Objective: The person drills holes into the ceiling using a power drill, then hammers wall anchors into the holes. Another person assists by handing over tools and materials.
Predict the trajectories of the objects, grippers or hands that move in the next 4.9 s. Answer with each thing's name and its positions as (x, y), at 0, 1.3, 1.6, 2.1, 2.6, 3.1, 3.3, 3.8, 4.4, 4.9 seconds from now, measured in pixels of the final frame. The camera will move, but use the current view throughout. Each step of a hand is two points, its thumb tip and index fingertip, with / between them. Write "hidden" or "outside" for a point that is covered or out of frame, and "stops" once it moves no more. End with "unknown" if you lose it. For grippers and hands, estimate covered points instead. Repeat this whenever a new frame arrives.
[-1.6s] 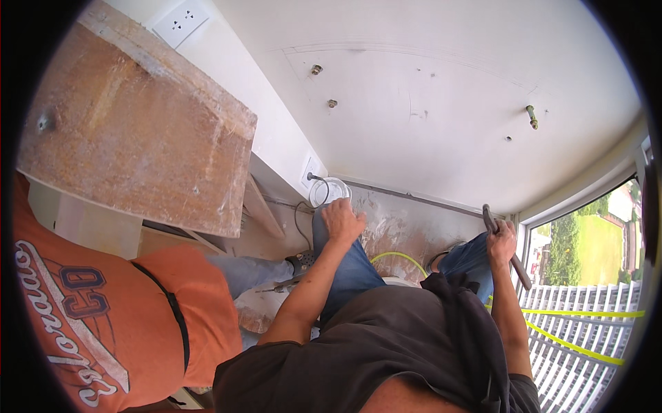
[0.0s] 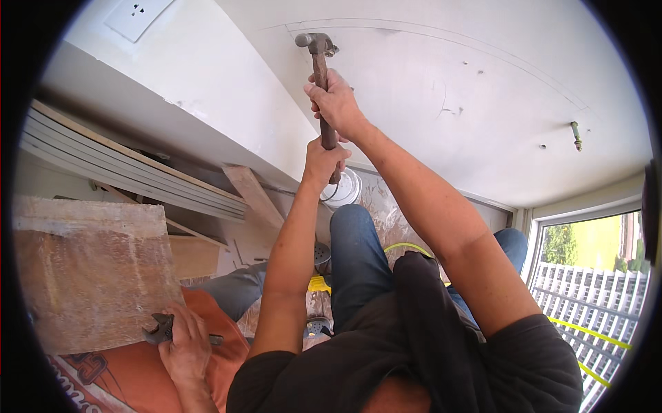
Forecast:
claw hammer with wooden handle: (324, 98) (319, 89) (314, 89) (324, 100) (436, 239) (463, 265) (491, 270) (537, 272) (523, 267) (523, 268)
short metal anchor bolt with nut: (333, 50) (333, 50) (333, 50) (333, 50) (333, 50) (333, 50) (333, 50) (333, 50) (333, 50) (320, 44)
left hand: (347, 151)/(342, 146) (339, 151)/(330, 156) (337, 158)/(325, 162) (340, 153)/(328, 155) (403, 260)/(392, 252) (420, 279)/(416, 271) (413, 276)/(411, 262) (367, 240)/(355, 228) (328, 65)/(305, 62) (319, 45)/(307, 56)
right hand: (306, 86)/(311, 84) (301, 78)/(309, 82) (297, 83)/(305, 84) (309, 99)/(311, 98) (472, 194)/(466, 214) (505, 230)/(495, 248) (543, 230)/(533, 245) (527, 234)/(531, 234) (518, 241)/(526, 234) (517, 239)/(523, 233)

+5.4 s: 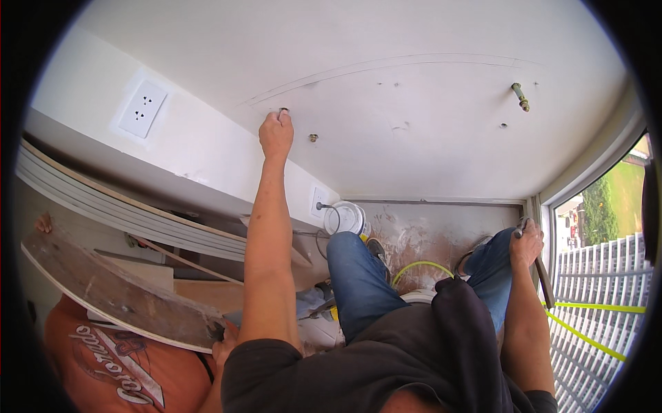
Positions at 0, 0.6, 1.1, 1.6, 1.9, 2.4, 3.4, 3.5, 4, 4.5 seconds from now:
claw hammer with wooden handle: (536, 258) (536, 256) (537, 258) (538, 259) (537, 254) (537, 218) (533, 217) (533, 218) (527, 238) (534, 260)
left hand: (286, 112)/(285, 122) (279, 111)/(290, 119) (287, 113)/(280, 116) (286, 113)/(285, 118) (327, 167)/(320, 172) (363, 238)/(348, 234) (355, 233)/(344, 231) (354, 233)/(343, 231) (352, 232)/(340, 228) (349, 233)/(337, 229)
right hand: (522, 231)/(526, 224) (521, 231)/(526, 223) (520, 232)/(526, 224) (522, 232)/(527, 224) (520, 227)/(526, 218) (531, 217)/(539, 210) (527, 213)/(535, 212) (526, 214)/(535, 213) (519, 226)/(527, 218) (514, 231)/(523, 221)

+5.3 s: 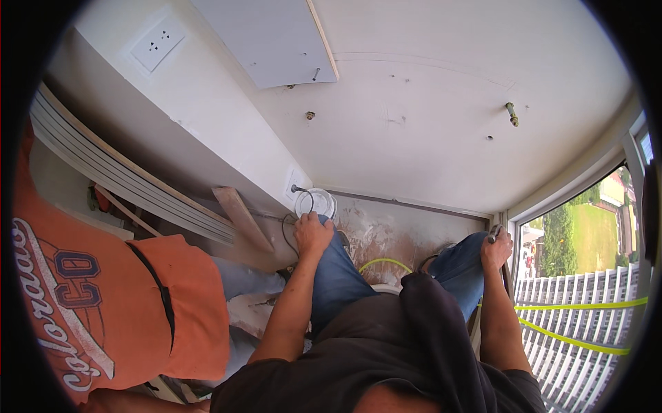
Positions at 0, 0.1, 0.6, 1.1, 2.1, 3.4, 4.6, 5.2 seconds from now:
claw hammer with wooden handle: (502, 258) (501, 255) (499, 236) (501, 235) (497, 237) (500, 232) stops
left hand: (328, 222)/(314, 217) (329, 221)/(315, 216) (328, 220)/(316, 215) (328, 220)/(317, 216) (290, 90)/(296, 93) (328, 216)/(319, 214) stops

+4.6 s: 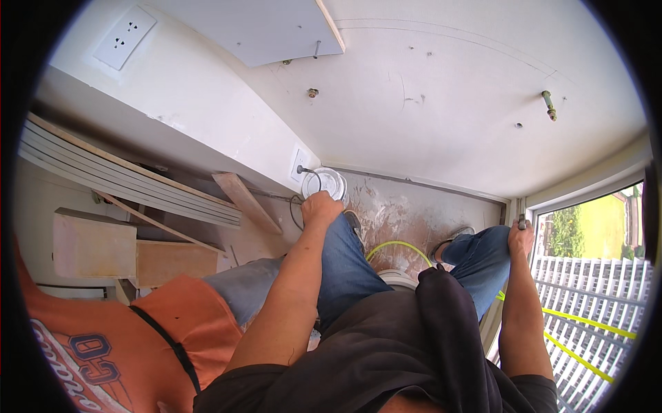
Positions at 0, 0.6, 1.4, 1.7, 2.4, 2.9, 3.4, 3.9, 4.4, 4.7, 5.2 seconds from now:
claw hammer with wooden handle: (522, 225) (521, 225) (518, 224) (519, 225) (518, 218) (453, 205) (373, 221) stops
left hand: (336, 203)/(327, 202) (334, 203)/(326, 200) (333, 201)/(324, 200) (334, 201)/(325, 200) (333, 204)/(324, 201) (436, 226)/(425, 199) (385, 214)/(388, 213) (388, 217)/(391, 211) stops
right hand: (516, 219)/(523, 221) (516, 219)/(519, 223) (514, 218)/(519, 221) (515, 220)/(520, 222) (514, 215)/(521, 217) (437, 194)/(443, 185) (566, 111)/(565, 107) (561, 123)/(561, 117) (559, 125)/(558, 114) (555, 125)/(555, 114) (548, 101)/(546, 112)

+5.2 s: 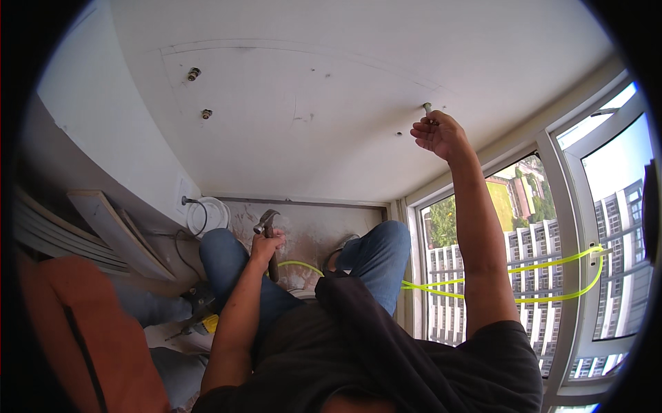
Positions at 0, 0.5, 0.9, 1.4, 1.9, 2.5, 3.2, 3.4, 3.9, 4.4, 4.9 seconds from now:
left hand: (283, 236)/(283, 233) (283, 237)/(283, 234) (277, 241)/(278, 236) (272, 244)/(270, 241) (274, 244)/(273, 242) (283, 246)/(281, 245) (283, 248)/(280, 246) (283, 250)/(280, 247) stops
right hand: (427, 110)/(424, 119) (427, 114)/(420, 127) (416, 114)/(419, 123) (366, 238)/(375, 228) (369, 233)/(375, 229) (377, 233)/(382, 227) (371, 231)/(376, 225) stops

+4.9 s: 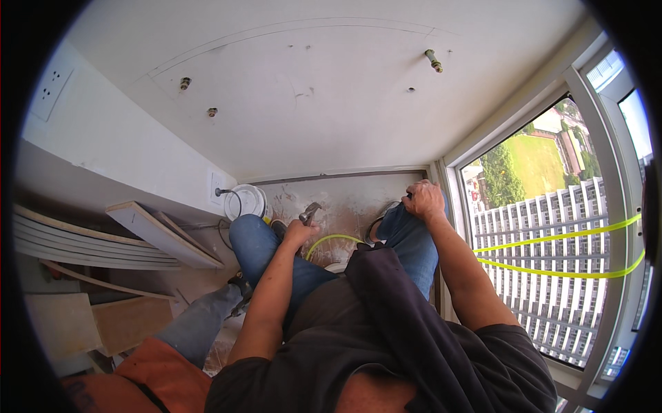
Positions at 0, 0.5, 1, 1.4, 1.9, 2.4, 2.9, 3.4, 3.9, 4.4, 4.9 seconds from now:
right hand: (407, 199)/(412, 194) (406, 193)/(411, 188) (444, 65)/(437, 61) (449, 63)/(444, 64) (438, 70)/(443, 78) (440, 58)/(445, 75) (438, 62)/(439, 78) (437, 64)/(445, 73) (437, 61)/(438, 79) (437, 61)/(446, 64) (446, 64)/(436, 69)

